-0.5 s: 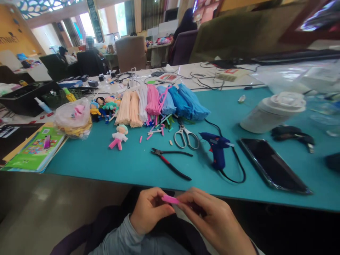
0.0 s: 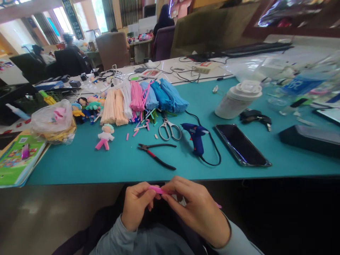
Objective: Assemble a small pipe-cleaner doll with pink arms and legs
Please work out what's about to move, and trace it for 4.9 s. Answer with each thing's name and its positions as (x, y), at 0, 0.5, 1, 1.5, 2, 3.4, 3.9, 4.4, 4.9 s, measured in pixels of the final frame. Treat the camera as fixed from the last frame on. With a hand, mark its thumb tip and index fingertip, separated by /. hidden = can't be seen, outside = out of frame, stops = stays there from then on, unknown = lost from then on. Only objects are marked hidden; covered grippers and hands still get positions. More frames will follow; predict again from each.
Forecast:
long pink pipe cleaner: (161, 191) (163, 196) (168, 183) (121, 142) (136, 151) (152, 154) (161, 160) (161, 163) (166, 164)
short pink pipe cleaner piece: (155, 189) (157, 195) (140, 188) (108, 167) (122, 173) (137, 181) (137, 180) (136, 170) (145, 177)
red and black cutting pliers: (156, 152) (156, 152) (156, 152) (153, 152) (162, 164) (155, 189) (158, 190) (156, 194) (158, 198)
left hand: (154, 187)/(160, 196) (157, 191)/(158, 203) (132, 182)/(135, 200) (101, 168)/(109, 178) (115, 174)/(123, 180) (130, 179)/(137, 193) (131, 177)/(139, 192) (132, 169)/(136, 181) (143, 176)/(143, 189)
right hand: (165, 188)/(162, 195) (170, 193)/(165, 201) (189, 180)/(179, 180) (155, 159)/(155, 145) (163, 167)/(156, 163) (148, 189)/(146, 189) (152, 191)/(146, 188) (152, 197)/(146, 191) (155, 201)/(149, 194)

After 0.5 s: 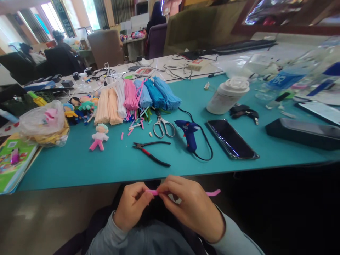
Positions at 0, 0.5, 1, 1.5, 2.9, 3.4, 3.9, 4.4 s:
long pink pipe cleaner: (157, 193) (162, 180) (115, 141) (131, 150) (147, 151) (155, 157) (155, 160) (160, 161)
short pink pipe cleaner piece: (151, 192) (135, 186) (102, 168) (117, 172) (132, 179) (133, 179) (131, 168) (140, 175)
red and black cutting pliers: (150, 150) (150, 150) (148, 150) (156, 161) (150, 186) (152, 187) (151, 191) (154, 195)
left hand: (151, 188)/(153, 200) (127, 181)/(131, 198) (95, 169)/(104, 179) (110, 174)/(118, 180) (125, 178)/(133, 191) (126, 176)/(134, 190) (126, 168)/(131, 180) (138, 174)/(138, 187)
right hand: (164, 190)/(159, 197) (182, 175)/(172, 176) (150, 157)/(150, 143) (157, 164)/(150, 161) (143, 187)/(141, 187) (147, 188)/(142, 185) (147, 194)/(142, 189) (150, 199)/(145, 192)

